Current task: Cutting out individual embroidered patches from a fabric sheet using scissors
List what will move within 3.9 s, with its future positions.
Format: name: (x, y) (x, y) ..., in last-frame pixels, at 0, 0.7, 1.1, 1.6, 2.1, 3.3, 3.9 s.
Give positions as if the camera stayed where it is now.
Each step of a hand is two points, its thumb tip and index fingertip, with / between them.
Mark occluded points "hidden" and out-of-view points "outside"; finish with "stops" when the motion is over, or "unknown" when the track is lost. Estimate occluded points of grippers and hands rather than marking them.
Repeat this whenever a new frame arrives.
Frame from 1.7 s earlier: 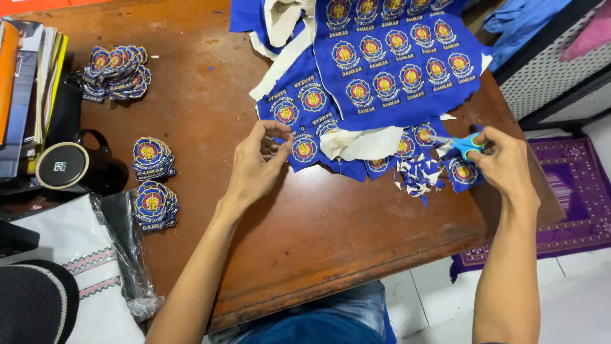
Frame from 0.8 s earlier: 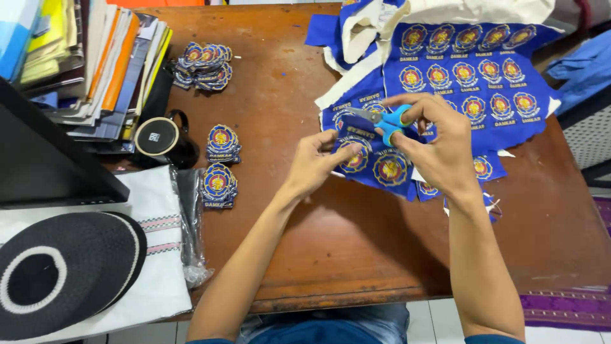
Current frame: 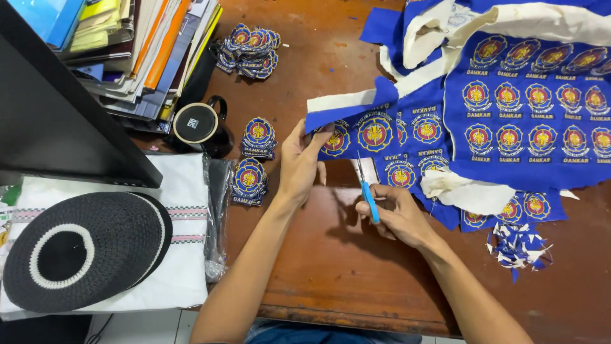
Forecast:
blue-handled scissors: (367, 191) (366, 193) (375, 188) (372, 193) (377, 188) stops
small blue embroidered fabric piece: (361, 124) (351, 136) (351, 135) (361, 128) (369, 127) stops
blue DAMKAR patch: (334, 139) (324, 151) (333, 150) (340, 146) (343, 145) stops
left hand: (328, 128)/(328, 123) (309, 121)/(319, 129) (313, 125)/(324, 124) (330, 131)/(342, 115) (357, 148)/(346, 116) (362, 157)/(350, 118) (363, 158)/(352, 119)
right hand: (356, 205)/(363, 215) (358, 212)/(369, 214) (365, 205)/(372, 208) (363, 211)/(366, 212) (370, 205)/(371, 211) stops

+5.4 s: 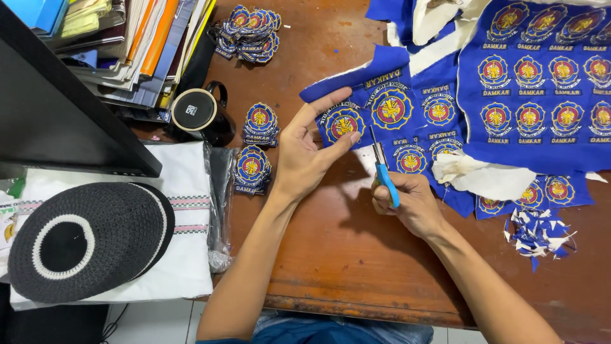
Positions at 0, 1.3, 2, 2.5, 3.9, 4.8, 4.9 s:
blue-handled scissors: (382, 171) (386, 167) (395, 168) (396, 169) (396, 171) (391, 171) (390, 170)
small blue embroidered fabric piece: (372, 103) (384, 114) (389, 122) (389, 124) (392, 123) (390, 119) (390, 118)
blue DAMKAR patch: (344, 125) (354, 134) (365, 142) (364, 143) (367, 145) (360, 148) (360, 148)
left hand: (362, 133)/(346, 92) (372, 147)/(361, 101) (383, 157)/(374, 110) (383, 160)/(372, 107) (388, 161)/(376, 107) (378, 167)/(372, 110) (378, 165)/(371, 106)
right hand: (374, 188)/(383, 204) (381, 182)/(384, 202) (387, 182)/(384, 203) (399, 184)/(382, 203) (388, 187)/(384, 202) stops

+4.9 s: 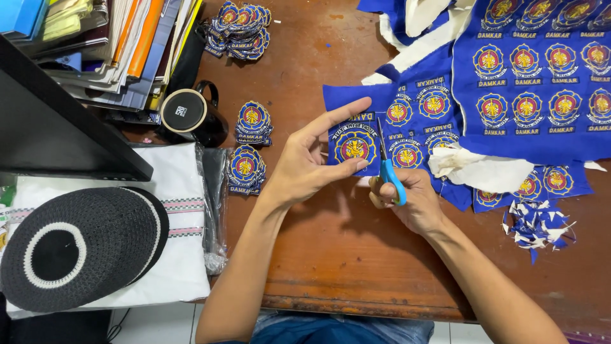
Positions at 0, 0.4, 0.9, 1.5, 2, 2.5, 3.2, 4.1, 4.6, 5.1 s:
blue-handled scissors: (387, 167) (390, 166) (390, 164) (395, 162) (392, 156) (396, 171) (387, 181) (387, 177) (388, 180) (391, 183)
small blue embroidered fabric piece: (384, 115) (386, 114) (392, 120) (395, 122) (382, 115) (370, 142) (359, 149) (371, 153) (372, 154) (373, 158)
blue DAMKAR patch: (354, 146) (357, 148) (361, 150) (365, 158) (356, 152) (341, 159) (327, 166) (335, 170) (338, 175) (347, 178)
left hand: (372, 164)/(364, 103) (376, 166)/(366, 105) (377, 169)/(371, 104) (380, 178)/(382, 114) (369, 171)/(374, 125) (342, 182)/(368, 117) (341, 182)/(354, 120) (351, 189)/(363, 120) (355, 200)/(370, 122) (359, 203)/(380, 127)
right hand: (381, 187)/(386, 200) (384, 183)/(386, 199) (384, 181)/(384, 196) (390, 181)/(392, 195) (386, 174)/(391, 192) (394, 195)/(404, 202) (389, 205)/(401, 209) (385, 201)/(393, 205) (384, 201)/(396, 206) (388, 202)/(400, 210)

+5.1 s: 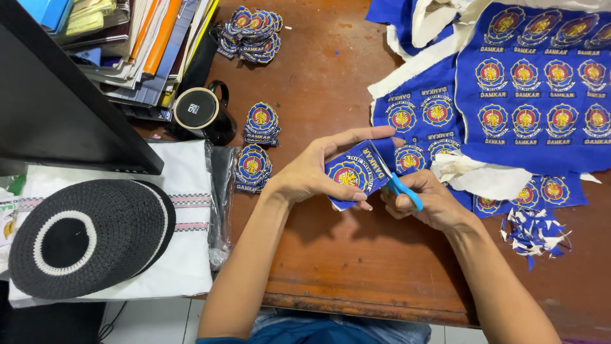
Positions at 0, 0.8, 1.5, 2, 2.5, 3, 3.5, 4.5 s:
blue-handled scissors: (395, 183) (400, 182) (409, 173) (382, 155) (473, 180) outside (432, 171) (383, 167)
small blue embroidered fabric piece: (385, 153) (393, 161) (391, 163) (361, 161) (419, 167) (576, 220) (570, 215) (570, 215)
blue DAMKAR patch: (355, 175) (364, 180) (361, 179) (317, 125) (316, 122) (355, 145) (344, 148) (323, 141)
left hand: (366, 199)/(389, 127) (377, 203)/(403, 143) (368, 204)/(389, 138) (334, 132)/(314, 82) (331, 124)/(312, 93) (357, 142)/(353, 120) (357, 141)/(354, 138) (340, 125)/(331, 130)
right hand: (393, 202)/(403, 210) (399, 201)/(408, 211) (414, 193)/(414, 205) (387, 169)/(396, 166) (444, 175)/(468, 175) outside (414, 188)/(448, 183) (386, 179)/(393, 170)

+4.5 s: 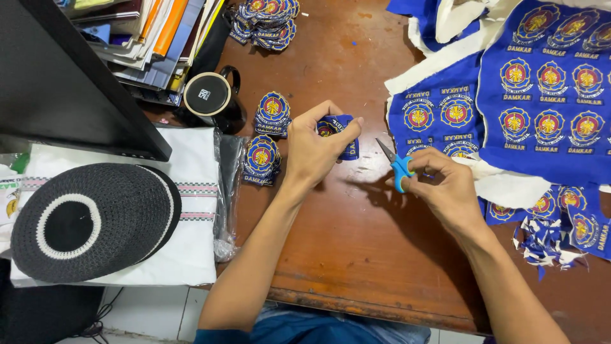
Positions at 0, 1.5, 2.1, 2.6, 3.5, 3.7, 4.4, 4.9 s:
blue-handled scissors: (398, 166) (396, 178) stops
blue DAMKAR patch: (339, 137) (358, 136) (357, 137) (359, 137) (356, 135) (356, 134) (357, 137) (358, 139)
left hand: (358, 121)/(348, 125) (382, 138)/(370, 133) (382, 132)/(372, 131) (381, 130)/(374, 130) (377, 126)/(374, 126) (377, 128)/(374, 128) (378, 130)/(374, 131) (380, 133)/(375, 132)
right hand: (400, 179)/(408, 170) (398, 201)/(394, 203) (396, 203)/(393, 202) (397, 202)/(394, 200) (390, 200)/(396, 199) stops

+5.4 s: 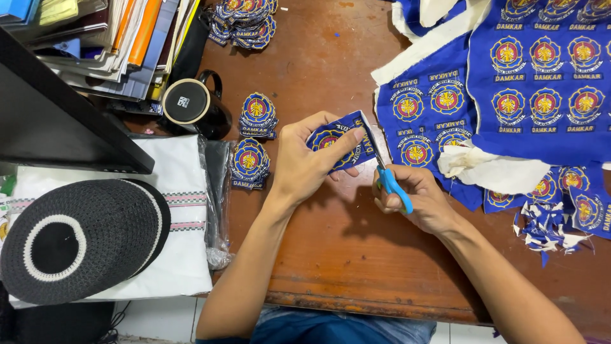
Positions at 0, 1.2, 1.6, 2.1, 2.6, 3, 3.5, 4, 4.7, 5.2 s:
blue DAMKAR patch: (341, 142) (343, 144) (342, 144) (344, 145) (346, 147) (346, 146) (346, 149) stops

